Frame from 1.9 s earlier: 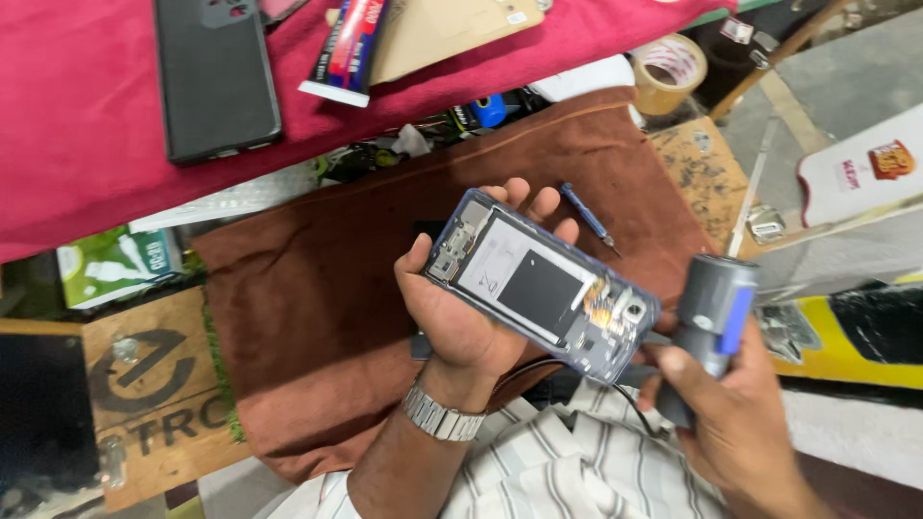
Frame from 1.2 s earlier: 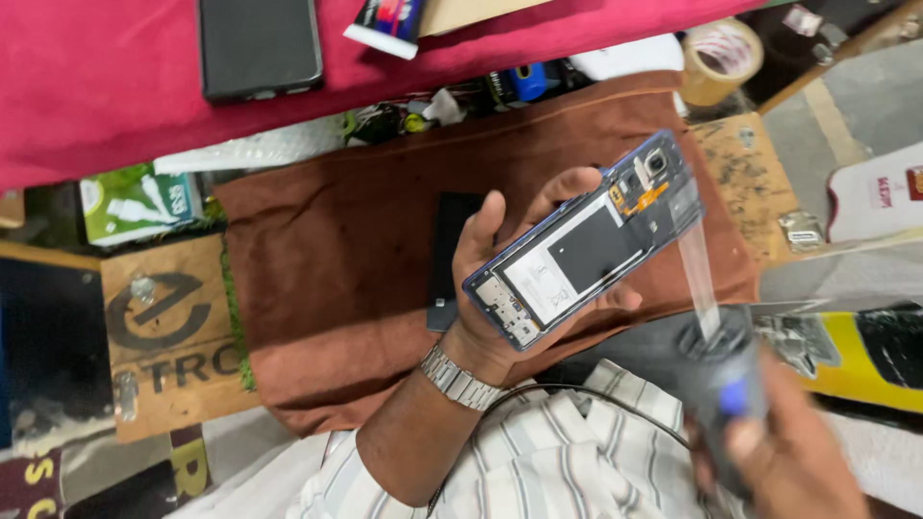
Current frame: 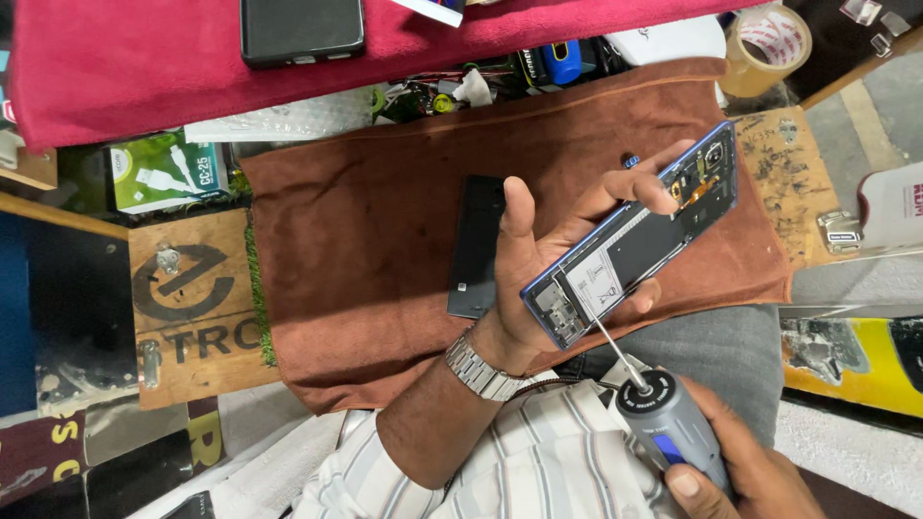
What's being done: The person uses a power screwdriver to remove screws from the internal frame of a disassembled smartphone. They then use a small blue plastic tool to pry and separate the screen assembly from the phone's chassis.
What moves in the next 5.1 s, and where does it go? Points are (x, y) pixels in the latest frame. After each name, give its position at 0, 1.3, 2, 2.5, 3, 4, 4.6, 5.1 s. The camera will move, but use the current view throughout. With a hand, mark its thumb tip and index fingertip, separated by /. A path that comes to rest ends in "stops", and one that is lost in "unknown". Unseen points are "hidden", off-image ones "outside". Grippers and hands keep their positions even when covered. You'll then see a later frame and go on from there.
blue smartphone with exposed internals: (635, 235) (656, 252) (659, 254) (660, 255) (653, 250) (651, 245) (658, 256) (659, 255)
left hand: (495, 176)/(645, 227) (514, 173)/(653, 230) stops
right hand: (682, 462)/(675, 379) (680, 460)/(668, 379) (684, 458)/(684, 381) (665, 453)/(671, 373) (671, 452)/(671, 375) (668, 451)/(672, 375) (671, 442)/(679, 371) (673, 444)/(674, 370)

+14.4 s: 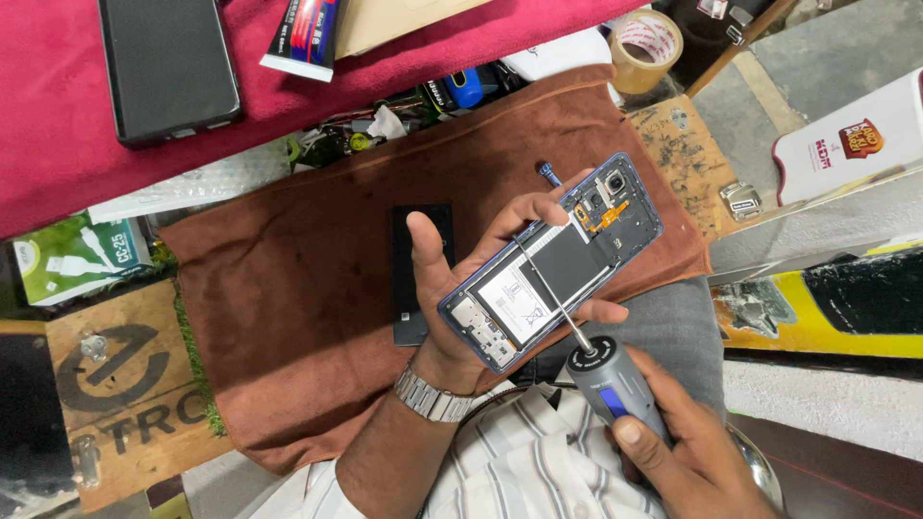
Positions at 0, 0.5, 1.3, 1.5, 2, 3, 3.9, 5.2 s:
left hand: (404, 212)/(546, 237) (408, 215)/(554, 235) (412, 215)/(558, 238) (412, 216)/(552, 246) (409, 216)/(554, 236) (410, 215)/(555, 237) (410, 214)/(563, 226) (410, 225)/(575, 196)

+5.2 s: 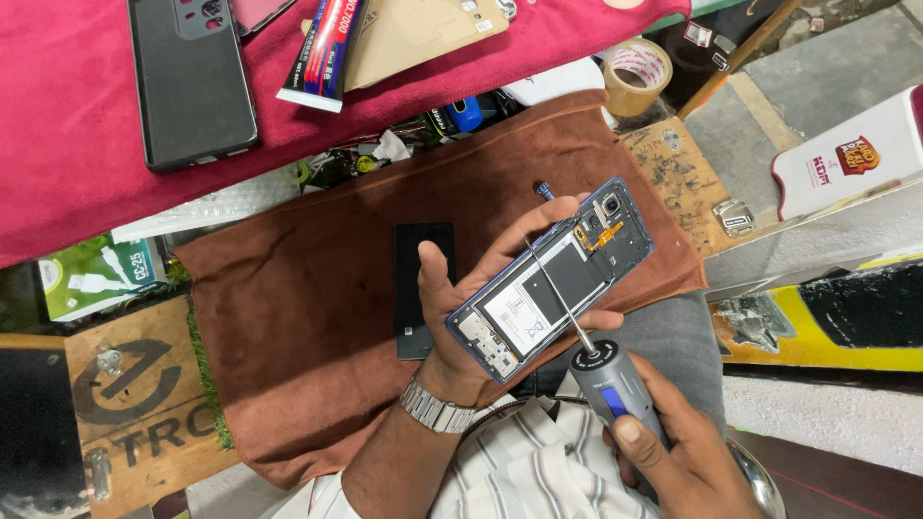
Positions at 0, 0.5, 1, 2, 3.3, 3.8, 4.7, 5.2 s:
left hand: (413, 240)/(569, 212) (422, 243)/(568, 212) (425, 237)/(568, 205) (458, 255)/(570, 211) (485, 284)/(577, 208) (487, 278)/(580, 208) (480, 286)/(571, 207) (489, 290)/(577, 206)

